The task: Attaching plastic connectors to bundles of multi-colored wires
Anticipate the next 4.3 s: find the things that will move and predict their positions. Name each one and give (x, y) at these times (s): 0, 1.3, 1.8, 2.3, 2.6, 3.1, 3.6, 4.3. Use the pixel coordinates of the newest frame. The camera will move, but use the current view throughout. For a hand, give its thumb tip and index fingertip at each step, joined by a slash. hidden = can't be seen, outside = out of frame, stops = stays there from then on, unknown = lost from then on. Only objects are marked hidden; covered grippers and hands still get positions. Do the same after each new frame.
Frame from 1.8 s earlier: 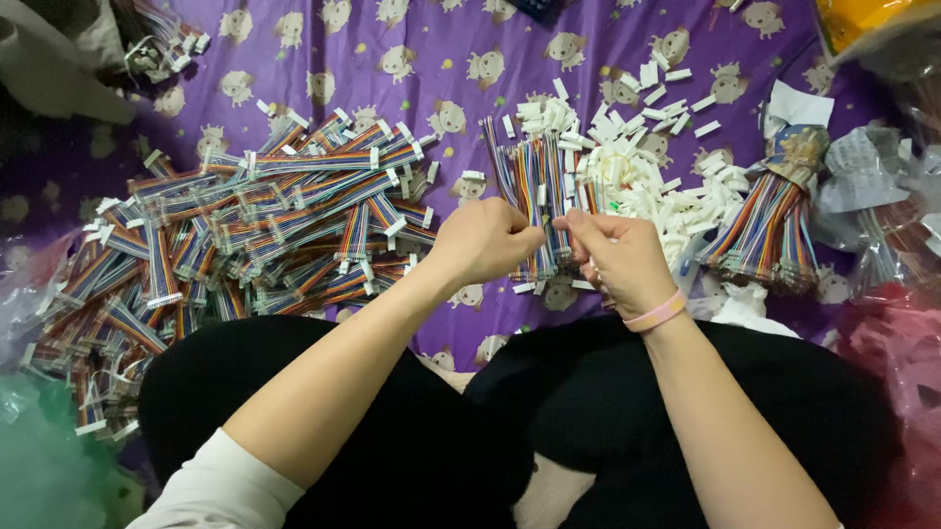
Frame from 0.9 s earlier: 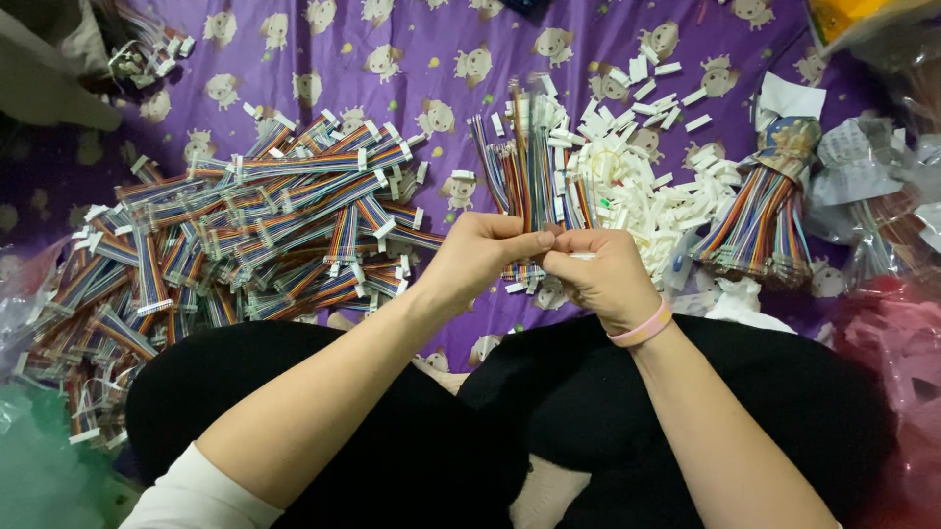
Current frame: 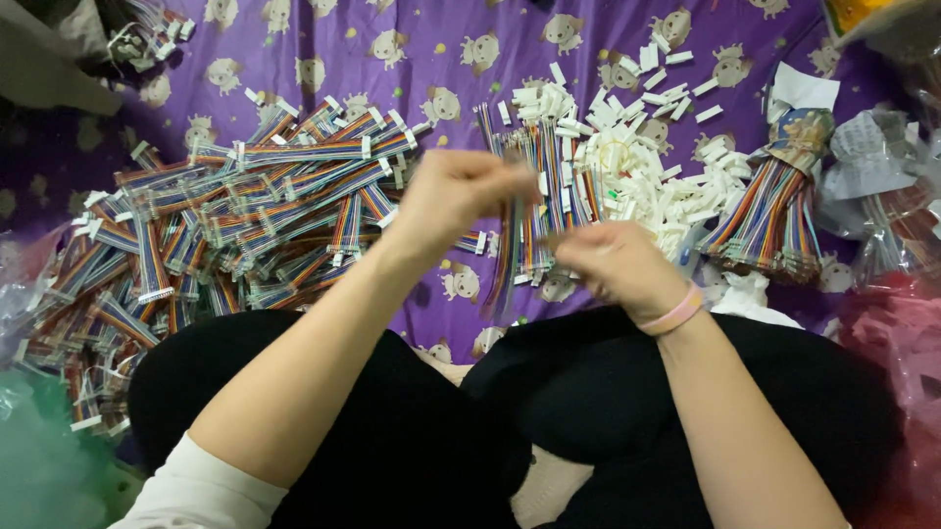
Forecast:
rainbow ribbon cable: (510, 235) (517, 271) (501, 273) (483, 278) (466, 274) stops
white plastic connector: hidden hidden (571, 227) (562, 251) (552, 256) (550, 258) (548, 260) (543, 261)
handful of white connectors: hidden (604, 261) (599, 267) (597, 288) (601, 284) (600, 282) stops
left hand: (534, 178)/(534, 191) (569, 229)/(569, 234) (565, 251)/(566, 251) (551, 265)/(551, 265) (533, 270)/(529, 268) (529, 276)/(525, 274) stops
right hand: (546, 247)/(542, 257) (583, 193)/(568, 217) (570, 233)/(560, 215) (557, 256)/(540, 241) (566, 257)/(548, 243) (562, 258)/(543, 244) (559, 262)/(541, 248) (551, 265)/(538, 251)

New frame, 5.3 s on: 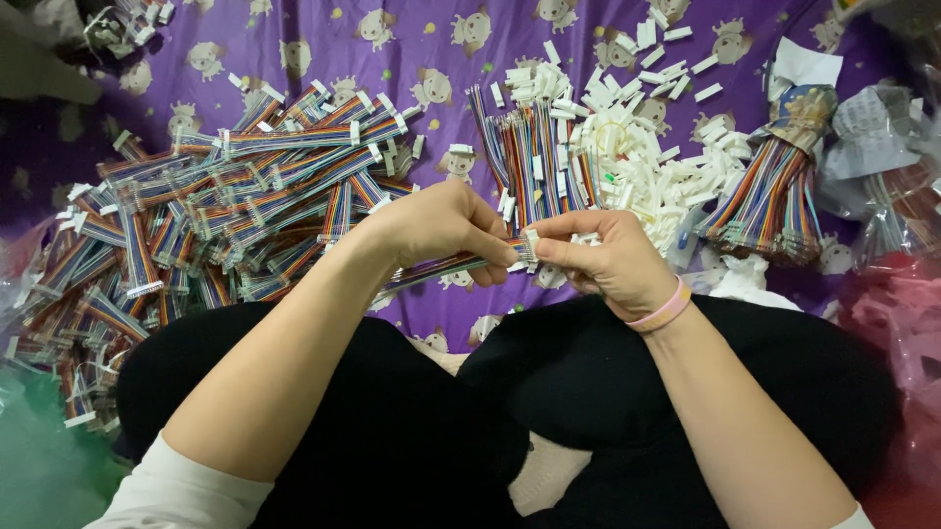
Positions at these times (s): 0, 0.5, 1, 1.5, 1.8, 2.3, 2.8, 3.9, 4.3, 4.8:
rainbow ribbon cable: (450, 266) (446, 272) (450, 274) (444, 272) (448, 259) (452, 245) (452, 247) (302, 172) (259, 155) (259, 155)
rainbow ribbon cable: hidden hidden hidden hidden hidden hidden hidden hidden (560, 194) (562, 128)
white plastic connector: (532, 242) (529, 242) (528, 241) (521, 247) (524, 240) (536, 228) (533, 236) (385, 162) (326, 133) (326, 133)
handful of white connectors: (587, 244) (582, 245) (580, 244) (575, 249) (576, 249) (584, 237) (579, 243) (621, 226) (617, 241) (613, 259)
left hand: (514, 259)/(508, 259) (512, 257)/(509, 256) (518, 257)/(514, 258) (509, 256)/(509, 255) (513, 253)/(511, 252) (516, 237)/(513, 253) (518, 244)/(520, 254) (448, 204)/(435, 200) (536, 250)/(535, 258) (557, 215)/(541, 195)
right hand: (538, 248)/(533, 229) (531, 244)/(529, 231) (527, 247)/(527, 235) (520, 249)/(520, 230) (525, 245)/(524, 230) (535, 231)/(535, 222) (531, 242)/(533, 229) (611, 153)/(586, 184) (557, 233)/(562, 241) (567, 219)/(573, 228)

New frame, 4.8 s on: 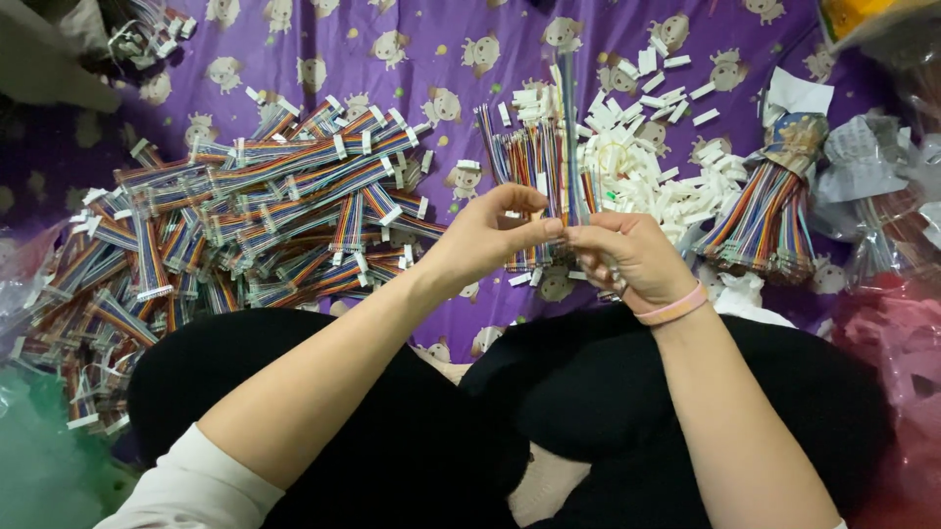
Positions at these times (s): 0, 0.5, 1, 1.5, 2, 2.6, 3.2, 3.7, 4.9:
rainbow ribbon cable: (566, 147) (538, 169) (508, 186) (519, 285) (519, 294) (510, 267) (502, 274) (490, 270) (482, 266)
handful of white connectors: (613, 273) (609, 272) (605, 271) (601, 270) (608, 270) (602, 256) (591, 271) (589, 274) (599, 278)
left hand: (561, 230)/(545, 211) (563, 221)/(564, 239) (500, 124)/(515, 143) (565, 241)/(561, 253) (565, 243)/(559, 247) (562, 223)/(564, 227) (564, 254)/(570, 254) (553, 253)/(558, 252) (546, 254)/(554, 249)
right hand: (569, 234)/(575, 243) (546, 254)/(551, 262) (526, 267)/(537, 279) (561, 214)/(556, 215) (570, 209)/(563, 217) (592, 186)/(557, 200) (565, 238)/(556, 215) (559, 243)/(548, 219) (567, 251)/(546, 228)

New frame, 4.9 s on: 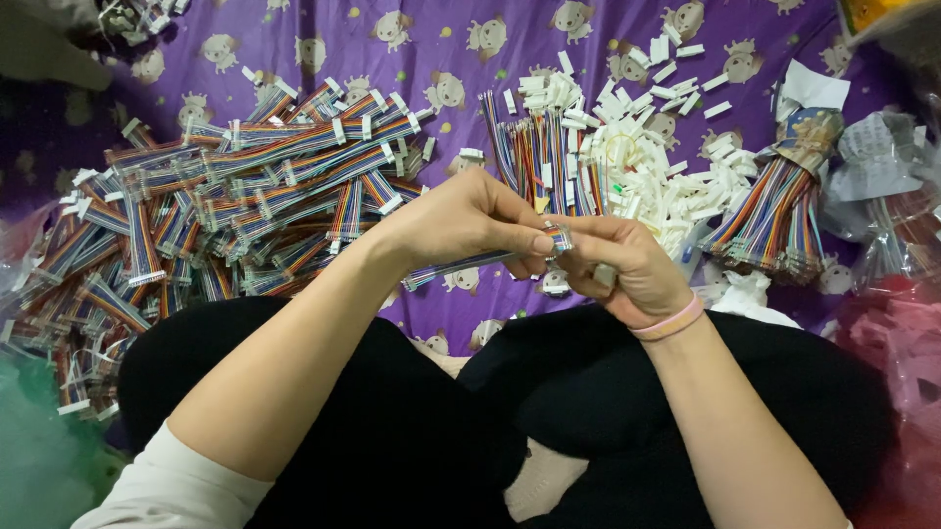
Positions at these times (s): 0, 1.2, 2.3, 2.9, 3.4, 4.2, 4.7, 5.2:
rainbow ribbon cable: (482, 259) (464, 264) (461, 253) (468, 246) (299, 163) (307, 145) stops
rainbow ribbon cable: hidden hidden hidden hidden hidden (563, 198) (559, 156) (521, 179)
white plastic connector: (563, 240) (549, 249) (542, 247) (547, 230) (478, 189) (370, 124) stops
handful of white connectors: (603, 273) (599, 264) (581, 249) (585, 242) (604, 243) hidden hidden hidden
left hand: (550, 248)/(558, 242) (531, 262)/(525, 263) (524, 253)/(521, 271) (532, 241)/(517, 251) (409, 188)/(401, 185) (563, 213)/(567, 230) (572, 216)/(573, 231) (527, 128)/(534, 153)
right hand: (571, 245)/(550, 220) (558, 256)/(550, 233) (536, 247)/(543, 229) (546, 234)/(551, 223) (593, 176)/(576, 216) (555, 233)/(554, 251) (543, 250)/(564, 269) (535, 268)/(546, 283)

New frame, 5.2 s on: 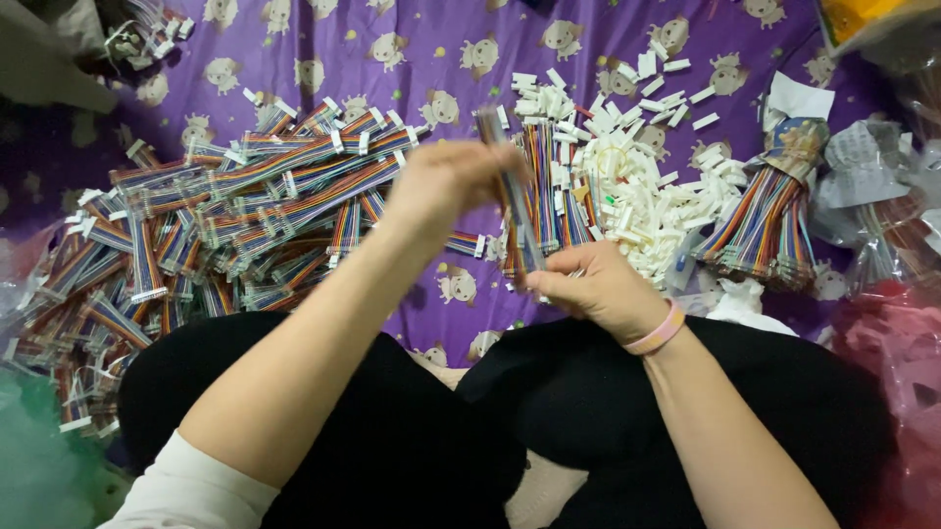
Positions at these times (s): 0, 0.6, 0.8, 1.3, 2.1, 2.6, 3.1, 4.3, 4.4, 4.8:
rainbow ribbon cable: (510, 194) (523, 296) (512, 292) (515, 301) (515, 295) (513, 282) (503, 270) (486, 283) (482, 285) (460, 282)
white plastic connector: hidden hidden hidden hidden hidden hidden (576, 227) (571, 257) (567, 259) (551, 256)
left hand: (514, 146)/(522, 169) (568, 252)/(564, 256) (571, 249)/(568, 253) (555, 248)/(543, 259) (553, 246)/(548, 250) (575, 239)/(576, 245) (567, 240)/(567, 241) (553, 271)/(553, 272) (549, 272)/(551, 272) (533, 279)/(532, 278)
right hand: (528, 281)/(538, 294) (570, 209)/(558, 215) (564, 214)/(552, 213) (559, 209)/(552, 209) (569, 210)/(555, 219) (578, 202)/(570, 208) (576, 219)/(568, 210) (555, 254)/(543, 247) stops

